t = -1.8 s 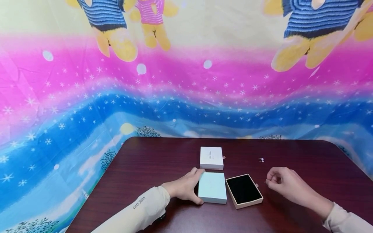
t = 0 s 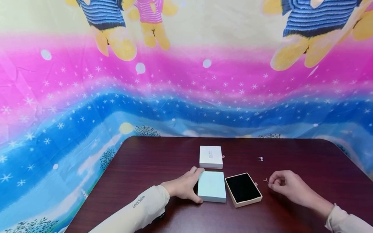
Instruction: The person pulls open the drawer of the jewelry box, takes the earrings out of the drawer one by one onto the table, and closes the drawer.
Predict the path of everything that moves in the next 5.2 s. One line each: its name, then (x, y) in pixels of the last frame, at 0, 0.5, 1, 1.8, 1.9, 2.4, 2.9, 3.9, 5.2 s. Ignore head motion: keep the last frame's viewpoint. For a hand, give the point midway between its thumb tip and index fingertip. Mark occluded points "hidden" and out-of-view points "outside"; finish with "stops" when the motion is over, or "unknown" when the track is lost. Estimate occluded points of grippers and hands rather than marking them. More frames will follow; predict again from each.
right hand: (272, 186) (271, 186) (271, 188) (272, 189) (272, 189) (273, 189) (272, 189) (272, 187) (264, 184)

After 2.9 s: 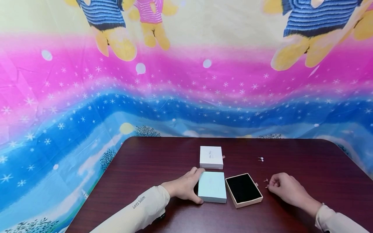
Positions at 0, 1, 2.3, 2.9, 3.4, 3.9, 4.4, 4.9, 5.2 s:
right hand: (273, 189) (273, 187) (264, 184) (259, 186) (260, 187) (258, 187) (258, 188) (259, 191) (259, 191)

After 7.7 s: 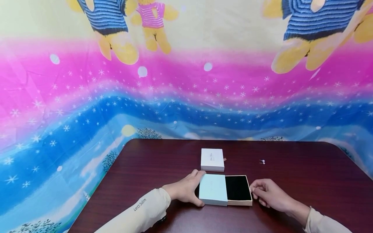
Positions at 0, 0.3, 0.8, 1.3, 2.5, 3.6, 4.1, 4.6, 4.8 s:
right hand: (252, 192) (252, 194) (252, 194) (249, 194) (246, 193) (243, 193) (241, 193) unknown

